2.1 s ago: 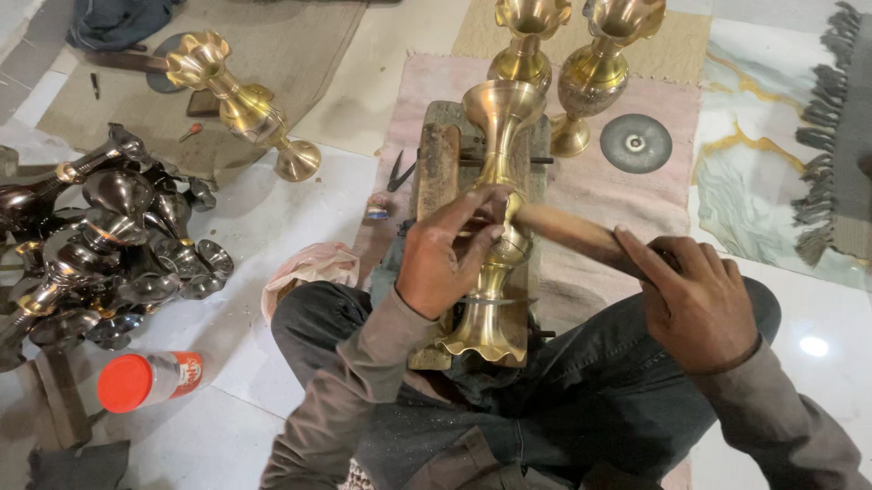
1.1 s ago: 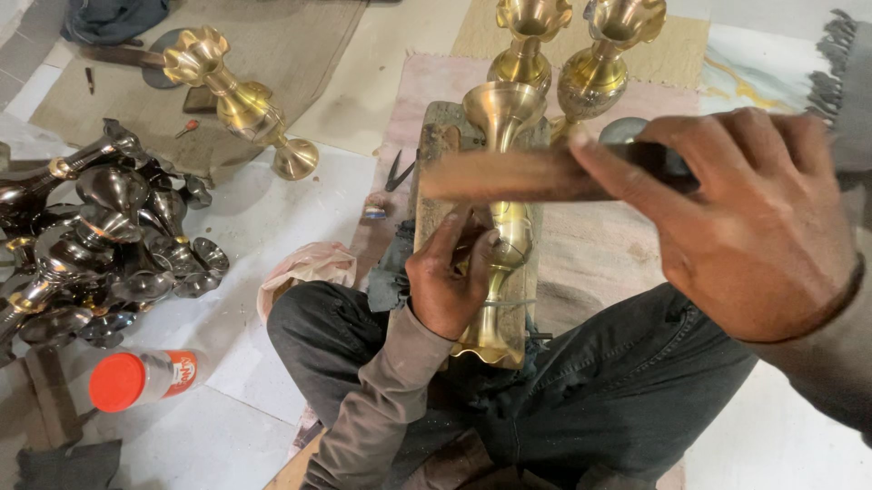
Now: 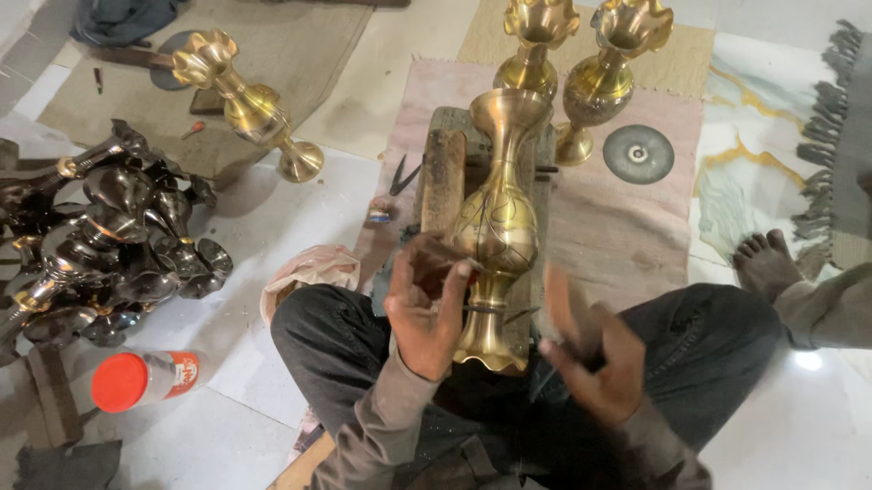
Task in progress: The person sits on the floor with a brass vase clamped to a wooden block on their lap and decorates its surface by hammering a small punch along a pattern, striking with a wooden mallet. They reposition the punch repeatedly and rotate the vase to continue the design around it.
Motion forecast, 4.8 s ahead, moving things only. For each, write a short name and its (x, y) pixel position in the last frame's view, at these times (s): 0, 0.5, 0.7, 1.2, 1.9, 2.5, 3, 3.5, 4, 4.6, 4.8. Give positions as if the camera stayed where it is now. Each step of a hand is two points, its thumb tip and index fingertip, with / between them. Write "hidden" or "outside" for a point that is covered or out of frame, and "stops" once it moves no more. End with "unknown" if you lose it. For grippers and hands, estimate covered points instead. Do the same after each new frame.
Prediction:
wooden stick mallet: (575, 327) (496, 400) (469, 412) (561, 318) (628, 296) (641, 317) (642, 284) (658, 299) (644, 290) (634, 232) (640, 208)
small metal punch: (443, 255) (459, 262) (437, 266) (431, 246) (540, 271) (540, 278) (529, 253) (530, 268) (510, 233) (459, 234) (448, 236)
left hand: (464, 263)/(445, 234) (481, 277)/(469, 253) (458, 272)/(445, 260) (449, 259)/(433, 236) (507, 264)/(561, 264) (504, 261)/(558, 269) (506, 267)/(540, 243) (499, 261)/(551, 254) (501, 238)/(534, 233) (479, 249)/(467, 230) (470, 245)/(456, 232)
right hand: (549, 343)/(567, 321) (515, 369)/(513, 347) (508, 382)/(497, 360) (560, 347)/(579, 312) (631, 338)/(654, 284) (660, 338)/(680, 308) (669, 327)/(675, 277) (658, 322)/(690, 284) (663, 339)/(670, 283) (678, 257)/(628, 212) (674, 221)/(619, 190)

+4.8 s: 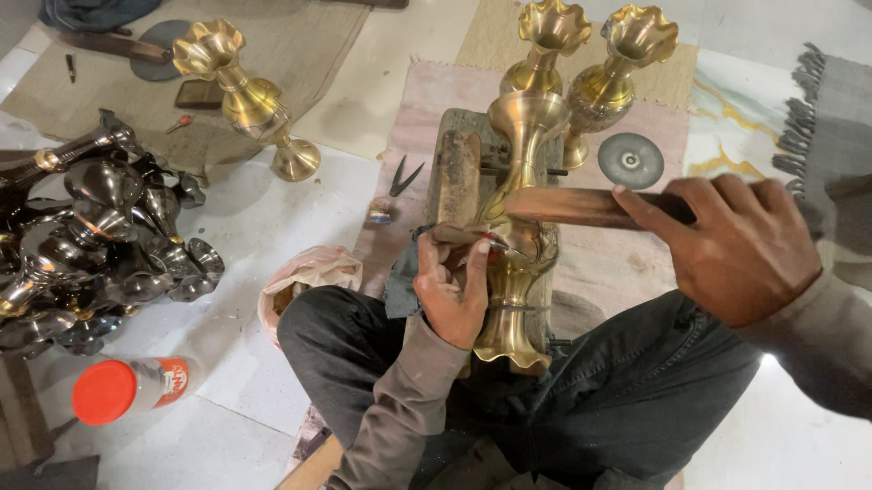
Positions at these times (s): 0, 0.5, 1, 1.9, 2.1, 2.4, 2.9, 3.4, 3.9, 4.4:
wooden stick mallet: (647, 211) (635, 186) (592, 175) (597, 167) (595, 175) (640, 167) (609, 185) (611, 187) (630, 171) (605, 191)
left hand: (483, 245)/(468, 233) (487, 244)/(466, 223) (494, 245)/(473, 229) (493, 244)/(481, 225) (492, 246)/(478, 224) (496, 244)/(486, 227) (501, 251)/(490, 228) (493, 246)/(477, 230) stops
right hand: (679, 224)/(627, 194) (653, 200)/(605, 171) (603, 202)/(532, 174) (607, 204)/(545, 159) (604, 209)/(540, 165) (610, 210)/(548, 160) (631, 207)/(564, 167) (635, 224)/(569, 178) (604, 202)/(541, 162) (604, 217)/(544, 179)

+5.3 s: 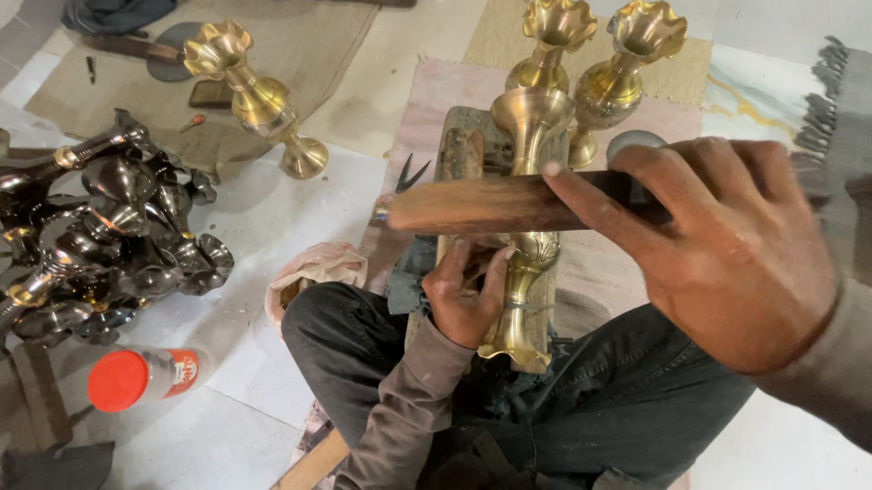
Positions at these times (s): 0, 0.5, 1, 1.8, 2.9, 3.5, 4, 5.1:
wooden stick mallet: (606, 199) (651, 215) (642, 231) (651, 242) (564, 347) (551, 367) (622, 322) (630, 242)
small metal punch: (480, 245) (483, 262) (481, 275) (484, 278) (445, 287) (483, 325) (463, 250) (526, 231)
left hand: (507, 252)/(495, 236) (509, 258)/(499, 242) (507, 264)/(500, 249) (513, 264)/(507, 249) (465, 291)/(456, 287) (503, 339)/(490, 310) (487, 264)/(485, 236) (526, 256)/(530, 207)
right hand: (626, 228)/(574, 182) (637, 250)/(589, 204) (662, 248)/(602, 210) (663, 274)/(615, 238) (539, 376)/(559, 346) (539, 389)/(537, 349) (603, 361)/(614, 339) (662, 273)/(639, 224)

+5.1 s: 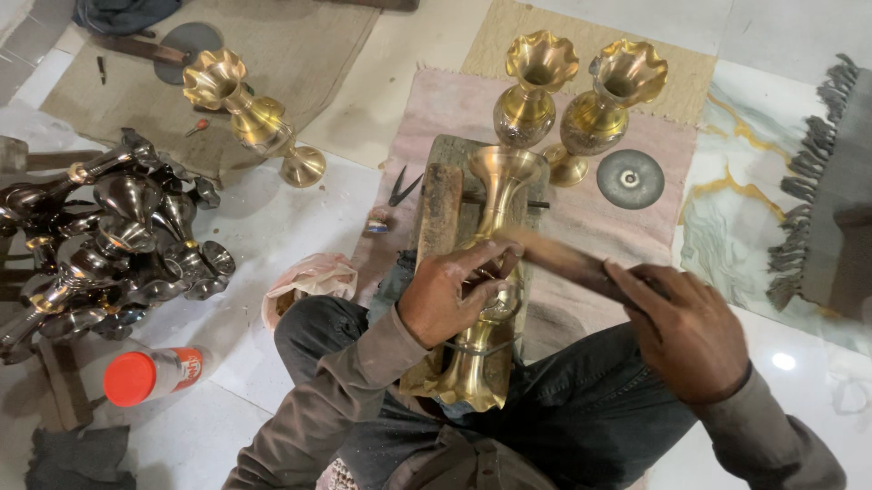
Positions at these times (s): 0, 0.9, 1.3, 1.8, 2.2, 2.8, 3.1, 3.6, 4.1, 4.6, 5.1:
wooden stick mallet: (599, 276) (623, 285) (621, 294) (612, 311) (659, 320) (634, 355) (651, 375) (589, 371) (618, 398) (627, 419) (568, 335)
small metal punch: (501, 261) (518, 276) (523, 277) (524, 282) (539, 287) (546, 305) (547, 312) (542, 326) (538, 329) (537, 330) (496, 277)
left hand: (501, 285)/(505, 239) (499, 287)/(532, 264) (504, 288)/(537, 260) (507, 288)/(538, 267) (514, 296)/(560, 272) (515, 304)/(570, 298) (513, 298)/(572, 303) (511, 309)/(560, 319) (506, 314)/(553, 322) (509, 312)/(557, 324) (502, 297)/(531, 265)
right hand: (627, 307)/(608, 261) (637, 333)/(656, 279) (632, 334)/(643, 282) (633, 362)/(644, 316) (625, 378)/(657, 330) (606, 396)/(649, 360) (594, 397)/(643, 369) (587, 400)/(624, 382) (581, 406)/(631, 399) (583, 395)/(623, 389) (568, 380)/(589, 337)

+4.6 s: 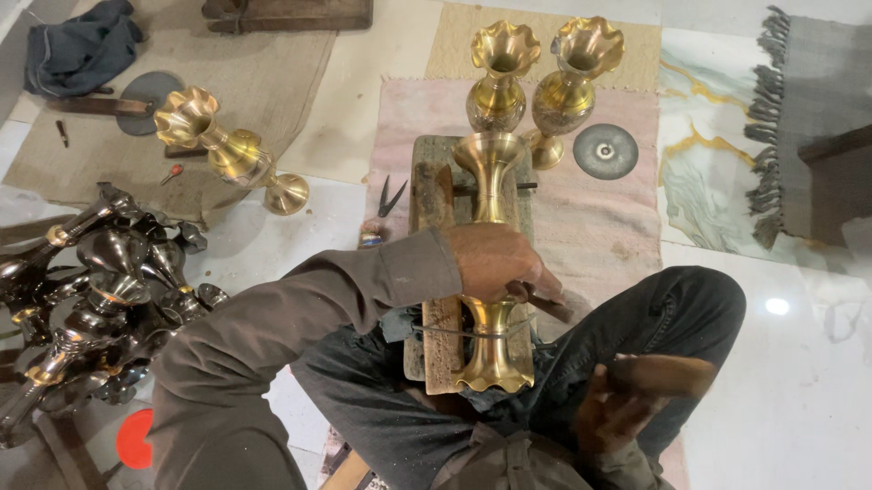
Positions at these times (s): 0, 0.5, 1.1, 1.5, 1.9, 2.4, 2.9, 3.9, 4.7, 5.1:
wooden stick mallet: (650, 377) (577, 307) (587, 272) (610, 271) (595, 266) (608, 270) (620, 284) (648, 319) (592, 303) (631, 329)
small metal punch: (548, 306) (500, 261) (505, 268) (512, 270) (519, 264) (527, 260) (531, 270) (535, 286) (520, 288) (530, 292)
left hand: (517, 294)/(566, 297) (509, 280)/(531, 243) (505, 280)/(523, 249) (504, 280)/(525, 250) (503, 275)/(531, 250) (508, 269)/(533, 240) (513, 283)/(547, 252) (520, 273)/(557, 271) (499, 289)/(544, 277) (491, 293)/(543, 279)
right hand: (602, 364)/(641, 348) (586, 352)/(598, 305) (623, 313)/(607, 269) (628, 306)/(640, 260) (631, 308)/(622, 264) (640, 323)/(638, 267) (628, 325)/(644, 282) (624, 334)/(653, 301) (613, 336)/(633, 308) (618, 337)/(649, 311)

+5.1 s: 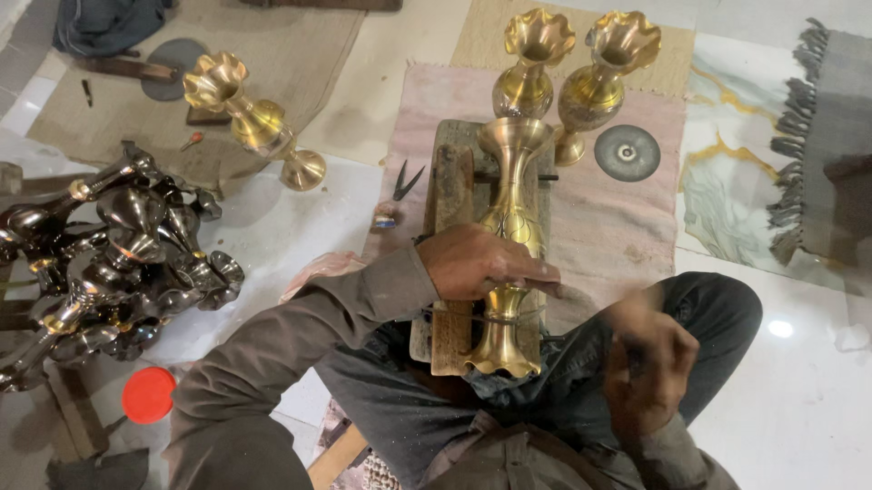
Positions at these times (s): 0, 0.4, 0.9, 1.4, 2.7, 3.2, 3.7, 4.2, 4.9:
wooden stick mallet: (640, 331) (643, 345) (627, 347) (586, 269) (597, 234) (617, 229) (617, 197) (624, 178) (609, 154)
small metal punch: (541, 286) (534, 289) (529, 291) (425, 190) (514, 219) (532, 214) (535, 207) (530, 203) (518, 211)
left hand: (501, 284)/(556, 273) (498, 280)/(552, 273) (485, 279)/(542, 280) (443, 205)/(420, 175) (516, 242)/(519, 214) (524, 241)/(539, 193) (527, 232)/(536, 194) (521, 229)/(529, 187) (515, 232)/(514, 186)
right hand: (626, 338)/(661, 314) (629, 340)/(643, 317) (632, 341)/(653, 318) (562, 304)/(579, 285) (596, 279)/(604, 251) (650, 259)/(630, 208) (651, 232)/(635, 174) (654, 215)/(642, 159) (647, 198)/(616, 145)

